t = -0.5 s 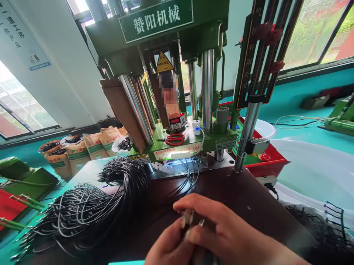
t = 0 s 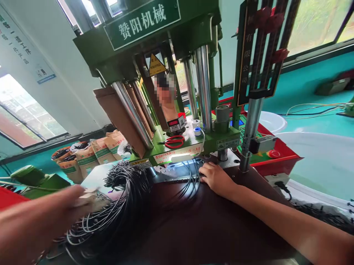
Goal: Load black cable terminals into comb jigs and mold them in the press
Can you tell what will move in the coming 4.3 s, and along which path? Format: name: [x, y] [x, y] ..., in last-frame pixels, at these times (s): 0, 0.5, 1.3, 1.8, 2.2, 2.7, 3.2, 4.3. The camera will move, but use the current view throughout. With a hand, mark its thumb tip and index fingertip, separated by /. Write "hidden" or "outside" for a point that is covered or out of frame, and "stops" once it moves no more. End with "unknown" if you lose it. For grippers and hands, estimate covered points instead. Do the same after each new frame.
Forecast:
bunch of black cables with metal terminals: [236, 218] [269, 207] [250, 209] [250, 210] [240, 199] [244, 202] [243, 202] [236, 194]
long metal comb jig: hidden [298, 205] [258, 194] [255, 198] [258, 196] [257, 195] [256, 196] [257, 199]
right hand: [203, 178]/[202, 179] [328, 228]/[308, 205] [269, 199]/[255, 190] [265, 201]/[253, 193] [268, 197]/[255, 191] [268, 198]/[256, 191] stops

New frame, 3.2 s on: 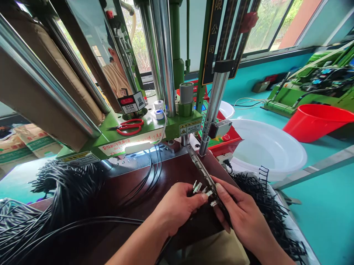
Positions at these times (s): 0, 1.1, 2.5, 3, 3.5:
bunch of black cables with metal terminals: [197, 191] [191, 184] [187, 180] [187, 180] [181, 174]
left hand: [211, 194]/[203, 204] [206, 186]/[199, 192] [198, 184]/[193, 181] [199, 184]/[195, 181] [192, 176]/[190, 174]

